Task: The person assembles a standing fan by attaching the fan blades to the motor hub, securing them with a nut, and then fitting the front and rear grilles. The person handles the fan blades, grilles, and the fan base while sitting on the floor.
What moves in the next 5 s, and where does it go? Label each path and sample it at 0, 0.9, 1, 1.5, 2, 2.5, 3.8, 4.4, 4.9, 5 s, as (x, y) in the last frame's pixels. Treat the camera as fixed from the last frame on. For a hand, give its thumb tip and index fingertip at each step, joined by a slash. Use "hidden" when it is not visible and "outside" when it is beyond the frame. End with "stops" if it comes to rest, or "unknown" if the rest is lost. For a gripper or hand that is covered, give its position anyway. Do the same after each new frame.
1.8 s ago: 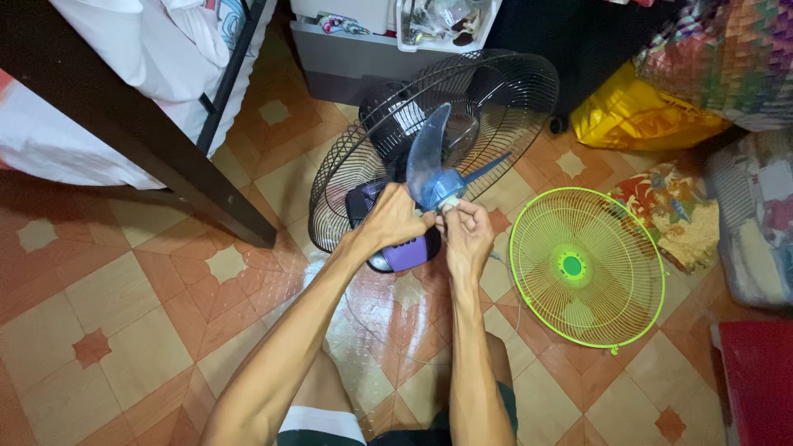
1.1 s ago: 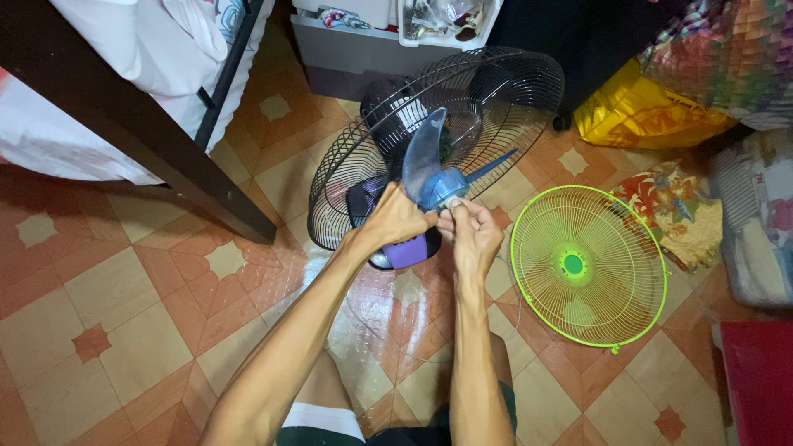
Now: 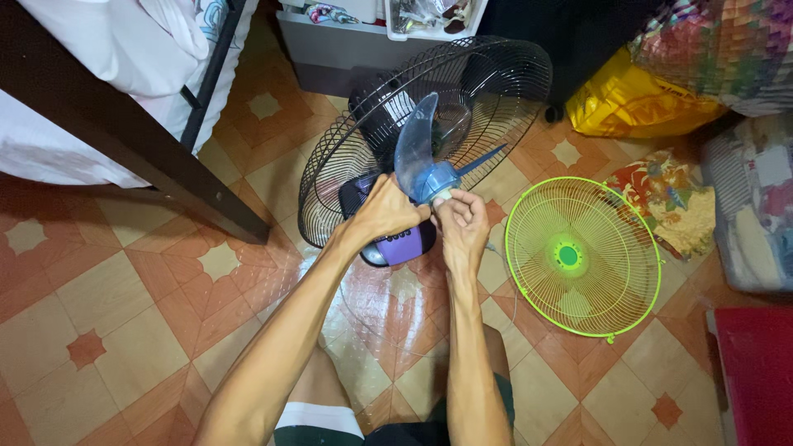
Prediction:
left hand: (426, 207)/(423, 194) (427, 207)/(422, 195) (425, 206)/(425, 181) (422, 211)/(420, 195) (423, 210)/(419, 196) (421, 204)/(425, 161) (420, 204)/(425, 179) (421, 205)/(427, 183) (419, 203)/(422, 190) (419, 203)/(425, 174)
right hand: (440, 202)/(452, 195) (436, 198)/(453, 190) (447, 195)/(452, 195) (450, 199)/(448, 203) (458, 194)/(468, 197) (445, 197)/(459, 191) (441, 200)/(439, 198) (445, 199)/(448, 194) (454, 195)/(443, 208) (433, 203)/(446, 192)

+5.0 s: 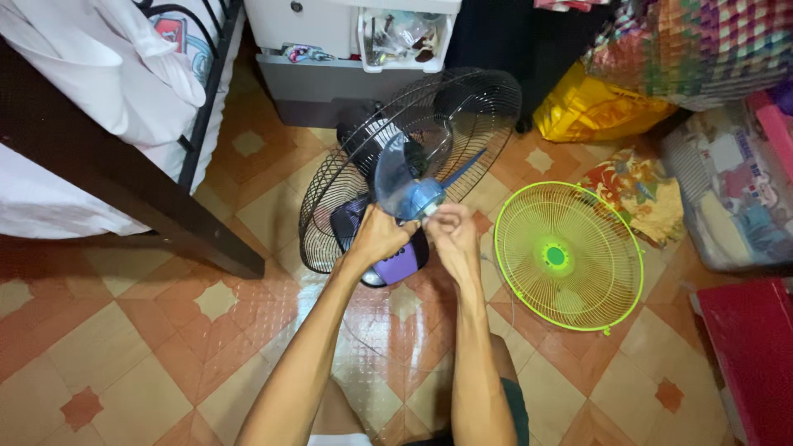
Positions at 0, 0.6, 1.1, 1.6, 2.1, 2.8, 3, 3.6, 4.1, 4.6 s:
green front fan grille: (567, 256) (567, 256) (567, 256) (567, 256) (554, 253) (574, 258) (578, 273) (566, 315) (623, 294) (518, 277)
blue fan blade: (418, 192) (421, 194) (398, 194) stops
white blade nut: (430, 211) (435, 208) (411, 207) stops
left hand: (416, 219)/(418, 191) (420, 222)/(419, 183) (413, 263)/(399, 241) (512, 285)/(514, 273) (506, 282)/(518, 270) (472, 265)/(461, 243) (481, 251)/(469, 222) (572, 368)/(565, 358) (608, 345)/(585, 323) (517, 229)/(489, 270)
right hand: (428, 218)/(438, 206) (435, 211)/(441, 210) (466, 247)/(475, 227) (556, 306)/(546, 311) (552, 329)/(542, 327) (618, 367)/(608, 363) (650, 402)/(633, 398) (668, 417)/(649, 408) (679, 369)/(660, 349) (632, 314)/(605, 297)

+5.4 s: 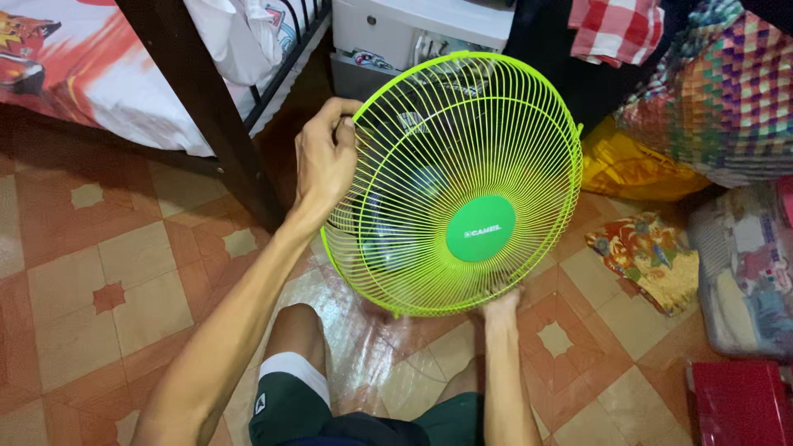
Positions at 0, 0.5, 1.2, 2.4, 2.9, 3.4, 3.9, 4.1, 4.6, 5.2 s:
green front fan grille: (452, 186) (436, 178) (430, 178) (431, 174) (418, 174) (424, 171) (427, 168) (429, 170) (423, 174) (407, 179)
left hand: (346, 124)/(359, 112) (355, 120)/(366, 107) (343, 138)/(349, 112) (307, 175)/(308, 166) (300, 172)/(301, 165) (288, 164)/(294, 163) (291, 159)/(291, 161) (294, 167)/(300, 173) (344, 130)/(333, 114) (349, 101)/(349, 93)
right hand: (517, 269)/(497, 255) (498, 231)/(475, 217) (493, 223)/(484, 225) (550, 141)/(540, 147) (539, 150)/(536, 168) (542, 158)/(536, 163) (545, 162)/(538, 177) (543, 162)/(535, 170) (527, 203)/(501, 204) (463, 249)/(442, 254)

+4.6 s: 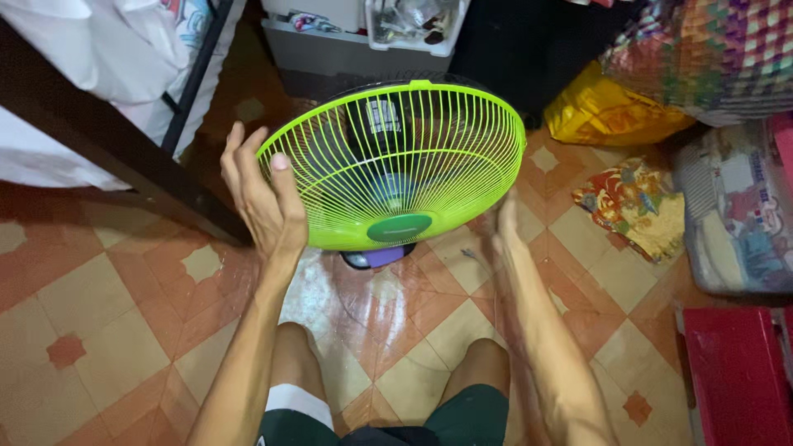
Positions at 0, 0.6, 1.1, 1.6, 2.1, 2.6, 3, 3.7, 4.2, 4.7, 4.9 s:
green front fan grille: (392, 167) (376, 173) (381, 175) (392, 171) (391, 168) (404, 165) (401, 173) (389, 170) (390, 168) (390, 175) (390, 176)
left hand: (278, 158)/(263, 132) (278, 118)/(279, 100) (276, 120)/(278, 102) (246, 152)/(254, 130) (289, 222)/(304, 221) (298, 219)/(321, 220) (295, 224)/(327, 226) (220, 172)/(248, 181) (253, 178)/(253, 174) (258, 175)/(259, 177) (243, 166)/(258, 181)
right hand: (511, 182)/(482, 182) (446, 232)/(424, 239) (466, 237)/(447, 234) (475, 227)/(461, 231) (539, 138)/(525, 125) (515, 131)/(491, 128) (522, 132)/(502, 134) (528, 121)/(511, 118) (534, 136)/(516, 135) (535, 143)/(524, 152) (537, 142)/(524, 155)

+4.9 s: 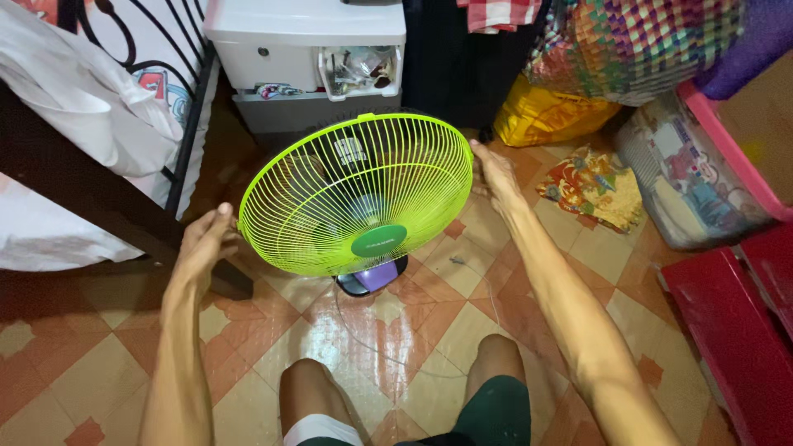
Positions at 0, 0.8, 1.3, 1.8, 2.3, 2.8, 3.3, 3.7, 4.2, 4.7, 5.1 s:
green front fan grille: (357, 195) (348, 192) (348, 188) (340, 195) (335, 194) (358, 199) (353, 197) (356, 203) (359, 210) (380, 197) (381, 204)
left hand: (224, 207)/(239, 220) (202, 202)/(222, 215) (193, 215)/(212, 203) (198, 213)/(204, 194) (194, 218)/(206, 201) (204, 211)/(218, 197) (204, 214)/(214, 194) (208, 218)/(226, 214) (204, 260)/(227, 254) (276, 263)/(306, 268) (279, 259)/(308, 264)
right hand: (474, 143)/(467, 157) (463, 141)/(459, 156) (462, 140)/(460, 136) (463, 143)/(457, 173) (481, 168)/(470, 187) (416, 236)/(401, 242) (415, 241)/(404, 243) stops

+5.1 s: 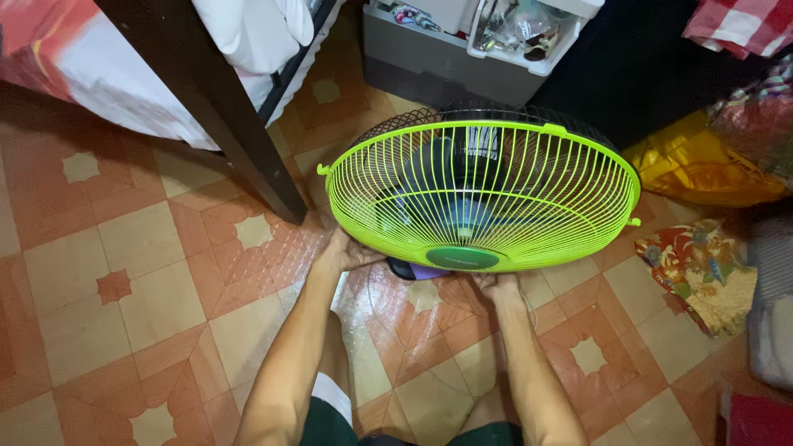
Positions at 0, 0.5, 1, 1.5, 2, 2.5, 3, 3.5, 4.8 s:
green front fan grille: (481, 196) (472, 200) (481, 204) (484, 208) (502, 242) (583, 307) (594, 328) (603, 318) (596, 337)
left hand: (357, 209)/(381, 225) (369, 216)/(384, 222) (335, 221)/(354, 215) (337, 230)/(339, 227) (314, 243)/(334, 232) (450, 266)/(463, 272) (521, 259)/(523, 259) (519, 307)/(519, 312) (433, 209)/(423, 191)
right hand: (501, 246)/(489, 244) (500, 245)/(488, 242) (545, 260)/(516, 248) (544, 258)/(519, 248) (580, 238)/(548, 246) (704, 335)/(647, 317) (633, 394)/(624, 385) (602, 390)/(602, 381) (464, 228)/(468, 234)

